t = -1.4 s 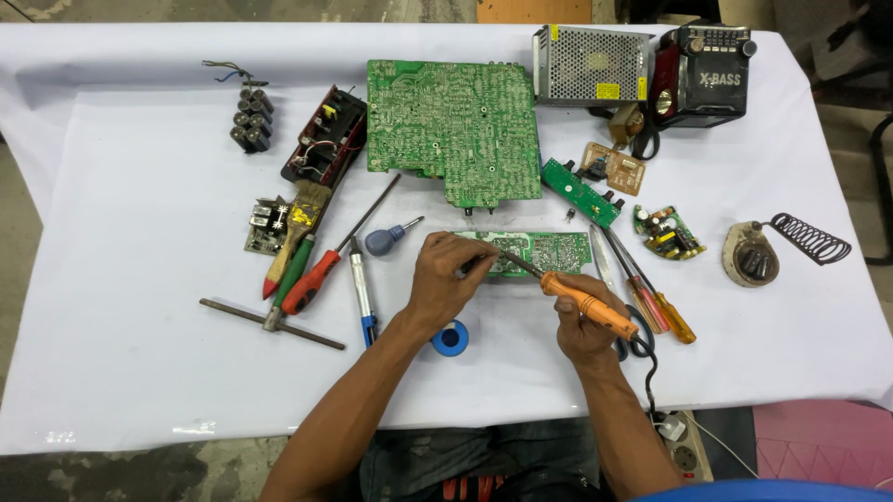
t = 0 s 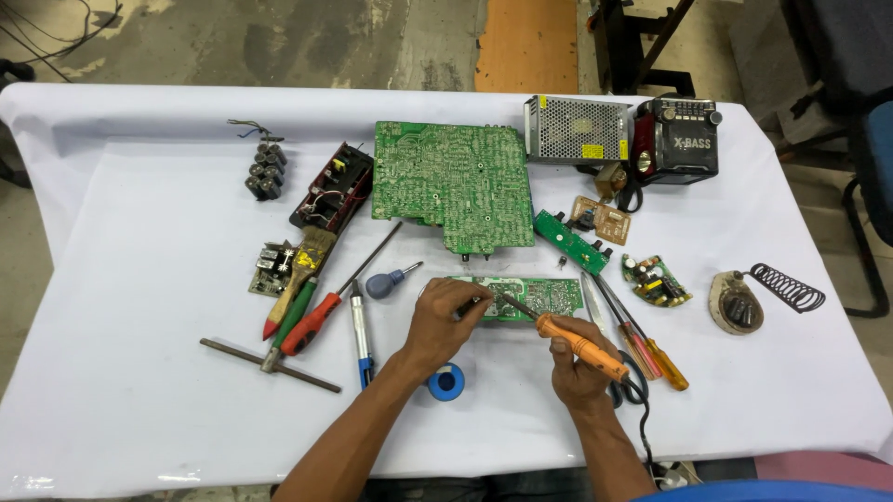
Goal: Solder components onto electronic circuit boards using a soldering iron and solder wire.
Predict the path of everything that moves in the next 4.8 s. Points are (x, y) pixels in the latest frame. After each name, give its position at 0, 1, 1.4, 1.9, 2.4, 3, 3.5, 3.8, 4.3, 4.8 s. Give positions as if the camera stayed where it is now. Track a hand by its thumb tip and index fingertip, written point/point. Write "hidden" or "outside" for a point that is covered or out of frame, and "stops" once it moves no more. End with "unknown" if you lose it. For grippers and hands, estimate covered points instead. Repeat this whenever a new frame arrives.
orange soldering iron: (564, 336) (567, 341) (563, 338) (557, 314) (546, 323) (541, 320) (542, 312) (548, 310) (578, 340) (574, 348)
thin solder wire: (469, 286) (470, 286) (471, 285) (483, 300) (490, 313) (492, 312) (493, 310) (484, 302) (467, 289) (469, 291)
left hand: (487, 303)/(489, 297) (490, 300)/(489, 295) (490, 303)/(491, 297) (499, 311)/(499, 306) (509, 319)/(509, 311) (504, 316)/(504, 310) (508, 315)/(507, 309) (505, 310)/(504, 306) (487, 303)/(487, 297) (488, 303)/(491, 300)
right hand: (559, 335)/(554, 317) (561, 339)/(556, 322) (563, 338)/(558, 321) (539, 319)/(541, 304) (516, 324)/(531, 316) (515, 323)/(522, 316) (516, 318)/(528, 307) (525, 318)/(538, 302) (574, 352)/(570, 321) (573, 345)/(566, 330)

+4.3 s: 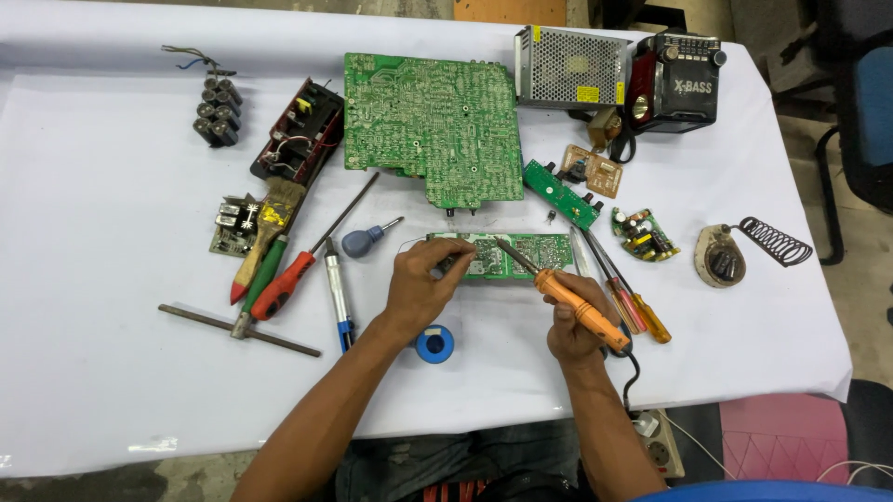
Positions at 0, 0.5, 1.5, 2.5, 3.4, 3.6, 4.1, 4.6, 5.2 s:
orange soldering iron: (564, 294) (559, 302) stops

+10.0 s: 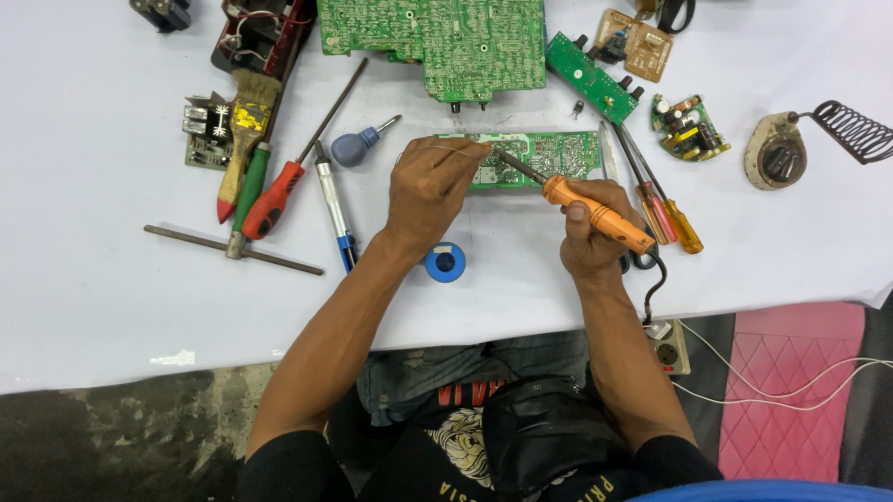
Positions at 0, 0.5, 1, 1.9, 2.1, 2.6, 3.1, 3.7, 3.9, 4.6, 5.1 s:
orange soldering iron: (575, 204) (574, 207) (575, 205) (576, 206) (574, 206) (576, 207) (562, 216) stops
thin solder wire: (462, 148) (459, 152) (462, 154) (462, 154) (462, 154) (463, 154) (465, 171) stops
left hand: (477, 155)/(488, 150) (477, 157)/(489, 151) (480, 159)/(489, 153) (480, 160)/(490, 154) (480, 159)/(489, 155) (481, 160)/(490, 156) (478, 179)/(487, 172) (481, 175)/(492, 168) stops
right hand: (578, 204)/(573, 185) (574, 205)/(568, 186) (576, 202)/(570, 185) (577, 205)/(571, 187) (578, 205)/(572, 187) (578, 207)/(571, 188) (568, 218)/(558, 201) (573, 217)/(563, 198) (573, 219)/(562, 201) (574, 221)/(566, 204) (573, 227)/(565, 208)

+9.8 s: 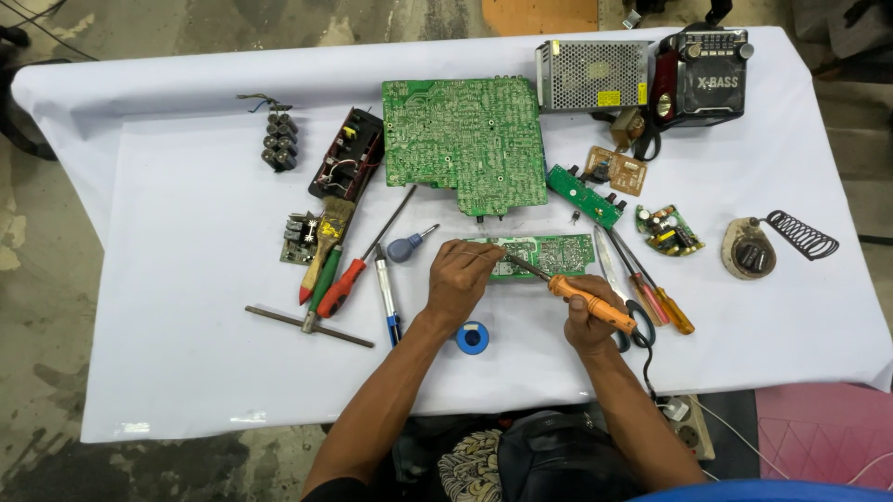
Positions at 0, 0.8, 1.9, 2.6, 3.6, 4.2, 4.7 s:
orange soldering iron: (572, 294) (577, 301) (572, 297) (571, 293) (565, 294) (552, 252) (530, 263)
right hand: (579, 296)/(572, 282) (580, 301)/(573, 287) (580, 297)/(571, 285) (578, 296)/(570, 283) (571, 295)/(562, 281) (527, 263)/(530, 253) (512, 267)/(511, 266)

